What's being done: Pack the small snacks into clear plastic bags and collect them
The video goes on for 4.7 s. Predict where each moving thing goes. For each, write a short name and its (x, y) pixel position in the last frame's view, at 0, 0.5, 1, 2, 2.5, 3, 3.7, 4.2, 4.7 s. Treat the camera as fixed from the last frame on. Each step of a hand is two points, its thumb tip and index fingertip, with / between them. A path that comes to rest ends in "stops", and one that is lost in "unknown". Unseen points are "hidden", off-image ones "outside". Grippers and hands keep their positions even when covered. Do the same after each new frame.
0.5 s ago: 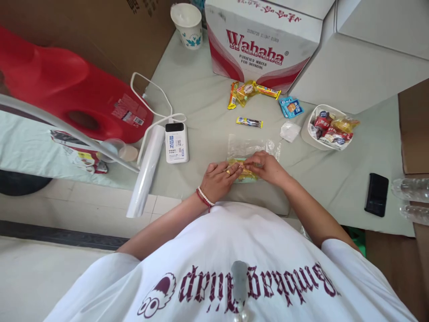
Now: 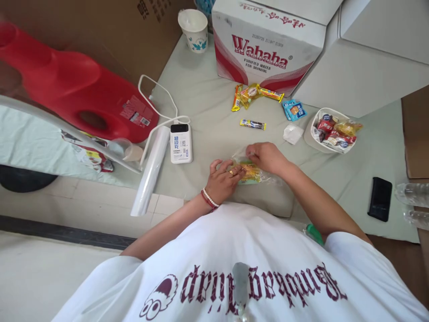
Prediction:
clear plastic bag: (253, 170) (242, 176) (237, 175) (248, 176) (253, 167) (286, 150) (329, 127) stops
yellow and green snack packets: (249, 173) (239, 175) (239, 176) (248, 176) (256, 168) (287, 150) (329, 127) stops
clear plastic bag: (293, 134) (293, 134) (293, 134) (293, 134) (293, 134) (293, 134) (292, 133) (254, 162) (248, 163)
left hand: (236, 176)/(248, 174) (229, 167)/(225, 151) (212, 160)/(210, 162) (241, 175)/(232, 165) (257, 186)/(257, 177) (228, 182)/(222, 169) (223, 183)/(221, 176) (255, 163)/(251, 163) (237, 152)/(232, 158)
right hand: (249, 156)/(247, 158) (251, 180)/(238, 173) (252, 181)/(235, 175) (266, 175)/(266, 174) unknown

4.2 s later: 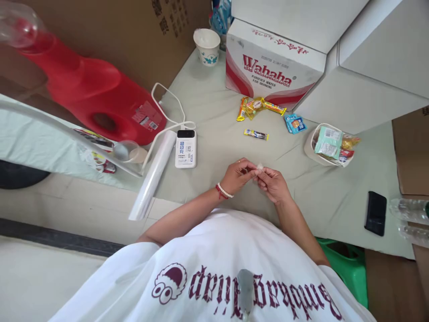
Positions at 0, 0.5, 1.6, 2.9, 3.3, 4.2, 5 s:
clear plastic bag: (259, 170) (252, 171) (245, 175) (243, 168) (247, 167) (246, 168) (251, 165)
left hand: (259, 171)/(255, 171) (242, 160)/(236, 165) (240, 168)/(235, 172) (230, 158)/(223, 158) (230, 157)/(224, 158) (236, 154)/(241, 162) (233, 157)/(223, 148)
right hand: (257, 171)/(258, 175) (274, 170)/(275, 172) (245, 181)/(248, 175) (259, 172)/(259, 172) (265, 177)/(264, 177) (285, 146)/(275, 150) (277, 166)/(279, 169)

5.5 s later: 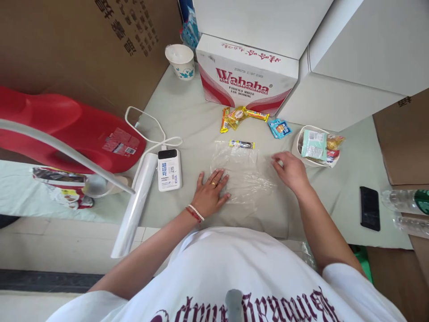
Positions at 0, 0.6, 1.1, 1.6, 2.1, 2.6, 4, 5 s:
clear plastic bag: (241, 172) (242, 179) (242, 179) (242, 179) (242, 179) (235, 178) (229, 177) (244, 176)
black and yellow snack stick: (242, 145) (252, 114) (246, 93) (218, 116) (232, 178) (236, 180) (232, 180) (244, 179)
yellow-orange snack bar: (257, 115) (248, 112) (248, 96) (243, 122) (239, 148) (234, 174) (230, 174) (243, 176)
yellow-orange snack bar: (225, 120) (225, 120) (225, 120) (225, 120) (225, 120) (225, 120) (230, 183) (245, 183)
left hand: (228, 193)/(230, 177) (226, 200)/(228, 183) (227, 201)/(228, 185) (226, 200)/(228, 184) (224, 198)/(219, 177) (212, 212)/(216, 205) unknown
right hand: (273, 163)/(271, 159) (258, 122)/(258, 117) (240, 104)/(247, 107) (222, 118)/(226, 116) (239, 183)/(238, 178) (252, 210)/(248, 201) (246, 184)/(231, 182) (257, 171)/(255, 170)

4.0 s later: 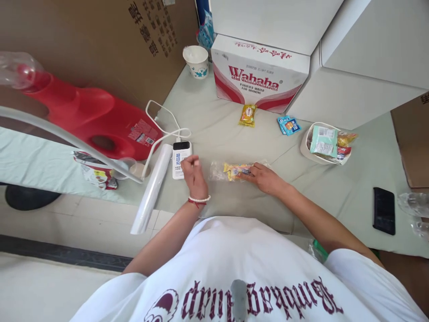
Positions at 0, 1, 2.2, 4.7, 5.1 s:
clear plastic bag: (236, 171) (251, 171) (343, 135) hidden (402, 116)
black and yellow snack stick: (239, 173) (251, 173) (345, 136) hidden hidden
yellow-orange snack bar: (237, 167) (250, 169) (343, 132) hidden hidden
yellow-orange snack bar: (237, 176) (251, 177) (345, 140) hidden hidden
white paper cup with blue pattern: (196, 61) (196, 61) (196, 61) (196, 61) (221, 104)
right hand: (253, 177)/(238, 175) (263, 165)/(262, 164) (355, 121)/(349, 120) unknown

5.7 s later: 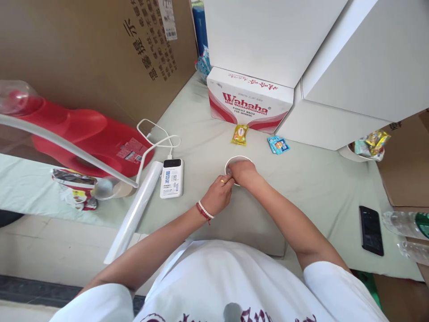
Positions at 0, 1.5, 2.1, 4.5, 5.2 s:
white paper cup with blue pattern: (238, 169) (255, 178) (275, 189) hidden hidden
bunch of assorted snack packets: (204, 64) (204, 64) (204, 64) (192, 82) (253, 125)
clear plastic cup: (204, 75) hidden hidden (194, 92) (256, 141)
left hand: (228, 186)/(238, 182) (240, 193)/(247, 179) (256, 204)/(261, 206) (201, 105)/(202, 104) (242, 147)/(235, 150)
right hand: (232, 175)/(231, 170) (268, 176)/(260, 171) (279, 219)/(273, 207) unknown

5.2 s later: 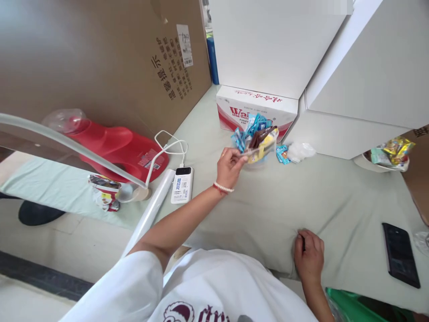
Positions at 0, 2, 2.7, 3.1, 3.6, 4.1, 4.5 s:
bunch of assorted snack packets: (255, 135) (262, 151) stops
clear plastic cup: (258, 150) (327, 172) stops
clear plastic bag: hidden (300, 164) (258, 200) (247, 199) (245, 205) (253, 203) (250, 207)
left hand: (246, 156)/(239, 159) (203, 229)/(207, 233) (250, 202)/(245, 203) (238, 196)/(234, 198) (245, 210)/(243, 209) (244, 208)/(247, 212) (244, 212)/(244, 213)
right hand: (299, 237)/(297, 232) (297, 169)/(300, 173) (263, 207)/(267, 209) (276, 208)/(277, 205) (247, 210)/(247, 212) (257, 208)/(258, 207) (255, 211)/(256, 213)

